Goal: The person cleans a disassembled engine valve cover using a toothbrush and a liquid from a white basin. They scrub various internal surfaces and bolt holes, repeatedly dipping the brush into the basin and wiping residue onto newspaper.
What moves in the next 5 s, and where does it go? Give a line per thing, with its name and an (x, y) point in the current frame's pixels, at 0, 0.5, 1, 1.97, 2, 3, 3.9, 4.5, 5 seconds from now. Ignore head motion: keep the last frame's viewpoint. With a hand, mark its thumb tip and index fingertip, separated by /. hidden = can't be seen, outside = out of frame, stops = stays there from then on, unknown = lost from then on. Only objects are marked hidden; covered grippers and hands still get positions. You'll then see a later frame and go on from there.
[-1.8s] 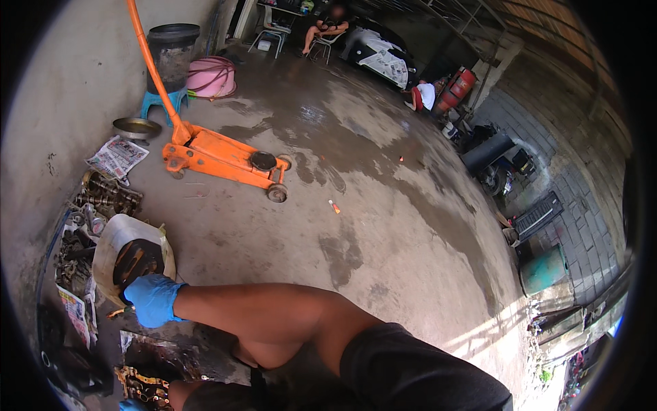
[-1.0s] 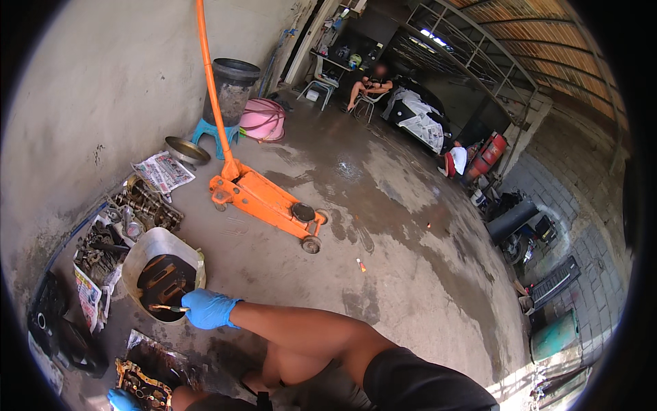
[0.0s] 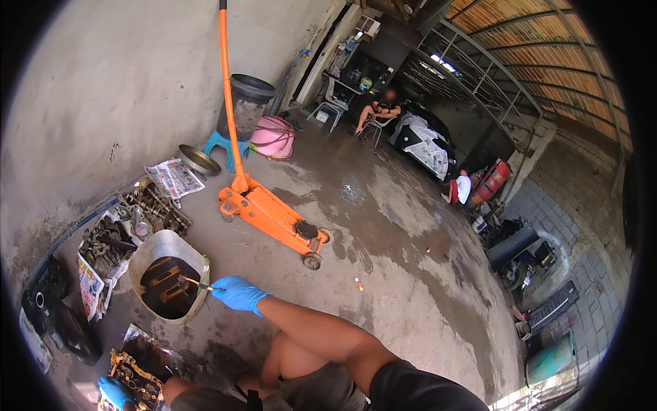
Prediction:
toothbrush: (200, 285) (196, 273) (189, 293) (199, 294) (199, 293) (170, 321) (161, 289) (165, 299) (166, 297)
right hand: (212, 292)/(216, 294) (210, 286)/(209, 286) (206, 307)/(209, 308) (212, 304)/(214, 302) (211, 304)/(213, 302) (190, 328)/(189, 326) (171, 292)/(174, 292) (174, 297)/(173, 297) (175, 297)/(173, 296)

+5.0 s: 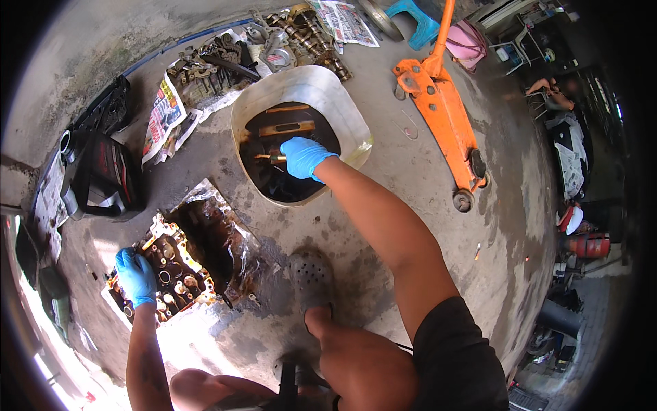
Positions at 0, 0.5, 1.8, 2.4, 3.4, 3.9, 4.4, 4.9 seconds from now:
toothbrush: (276, 157) (300, 146) (279, 145) (266, 159) (205, 238) (184, 218) (193, 250) (178, 211)
left hand: (136, 256)/(133, 252) (140, 252)/(134, 248) (137, 265)/(133, 254) (135, 261)/(129, 246) (132, 269)/(131, 262) stops
right hand: (291, 162)/(288, 159) (320, 145)/(317, 137) (294, 145)/(293, 142) (281, 162)/(280, 160) (216, 242)/(208, 237) (205, 229)/(197, 222) (205, 257)/(200, 251) (184, 226)/(187, 224)

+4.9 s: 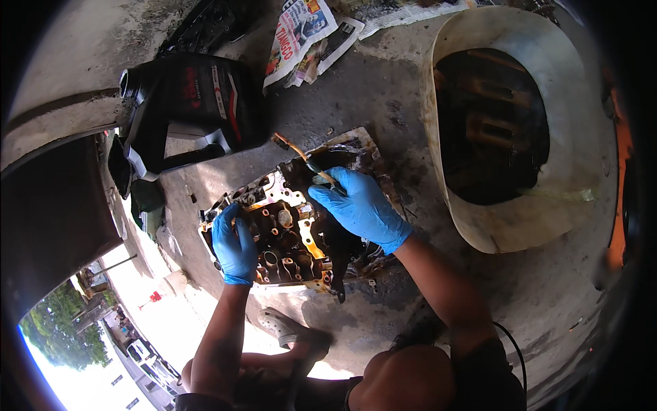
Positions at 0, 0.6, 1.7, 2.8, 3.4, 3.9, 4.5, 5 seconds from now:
toothbrush: (311, 164) (297, 131) (362, 104) (476, 130) (326, 182) (331, 202) (326, 178) (326, 163)
left hand: (236, 220)/(237, 208) (245, 198)/(244, 188) (244, 204)/(246, 202) (244, 207)/(243, 200) (240, 216)/(239, 205) (236, 221)/(237, 210) stops
right hand: (314, 190)/(321, 183) (298, 172)/(306, 157) (362, 128)/(369, 131) (493, 130)/(493, 126) (353, 188)/(342, 177) (344, 215)/(338, 203) (351, 183)/(341, 173) (358, 173)/(345, 160)

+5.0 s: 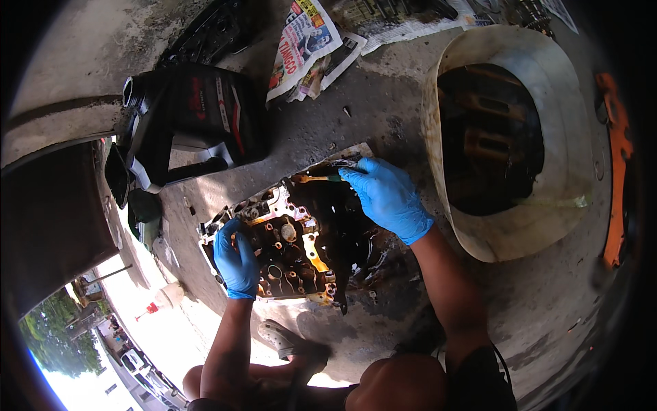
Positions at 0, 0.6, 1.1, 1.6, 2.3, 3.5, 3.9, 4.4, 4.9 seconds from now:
toothbrush: (328, 178) (328, 216) (323, 189) (319, 183) (319, 192) (324, 207) (326, 208) (331, 210) (334, 214)
left hand: (237, 235)/(239, 224) (237, 234)/(239, 223) (237, 233)/(240, 223) (236, 232)/(238, 223) (237, 231)/(239, 221) (232, 235)/(235, 224) (228, 234)/(232, 222) stops
right hand: (360, 187)/(348, 175) (341, 225)/(339, 218) (342, 193)/(339, 185) (339, 181)/(333, 175) (338, 193)/(336, 191) (345, 218)/(345, 217) (338, 223)/(338, 219) (346, 218)/(346, 216) (339, 241)/(342, 236)

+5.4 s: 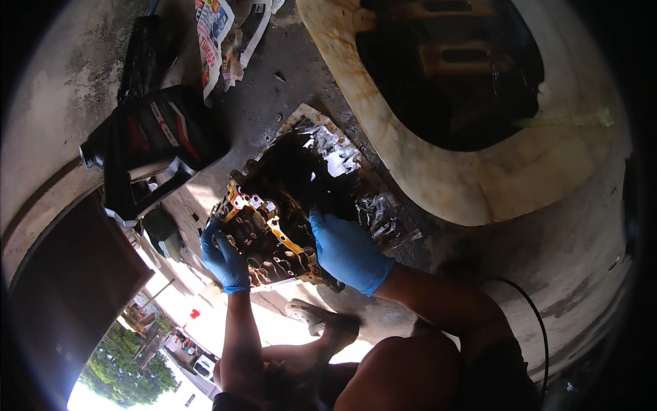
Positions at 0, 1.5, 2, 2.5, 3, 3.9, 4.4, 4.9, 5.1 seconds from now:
toothbrush: (303, 213) (322, 205) (430, 41) (421, 52) (290, 164) (294, 194) (298, 188) (285, 186) (301, 176)
left hand: (216, 234)/(218, 222) (225, 223)/(224, 216) (230, 217)/(229, 213) (227, 220)/(227, 212) (229, 225)/(227, 217) (223, 231)/(223, 221) stops
right hand: (324, 231)/(314, 209) (336, 220)/(329, 225) (457, 44)/(440, 31) (467, 108)/(451, 68) (319, 160)/(296, 154) (311, 201)/(305, 189) (319, 190)/(317, 189) (314, 191)/(307, 186) (319, 185)/(314, 182)

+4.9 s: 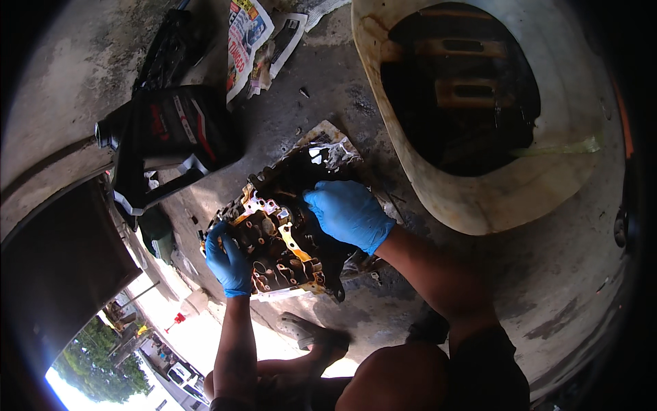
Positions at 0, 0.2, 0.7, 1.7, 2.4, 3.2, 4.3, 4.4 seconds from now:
toothbrush: (297, 196) (312, 189) (333, 179) (352, 186) (351, 176) (352, 167) (317, 200) (315, 187)
left hand: (223, 236)/(224, 225) (223, 235)/(224, 225) (243, 226)/(235, 221) (242, 225)/(234, 221) (246, 224)/(239, 220) (243, 220)/(236, 223) (238, 232)/(231, 223) (237, 233)/(231, 223)
right hand: (324, 203)/(317, 198) (329, 199)/(323, 195) (342, 184)/(337, 174) (355, 189)/(349, 177) (358, 185)/(351, 179) (356, 176)/(349, 168) (339, 207)/(328, 195) (337, 200)/(321, 187)

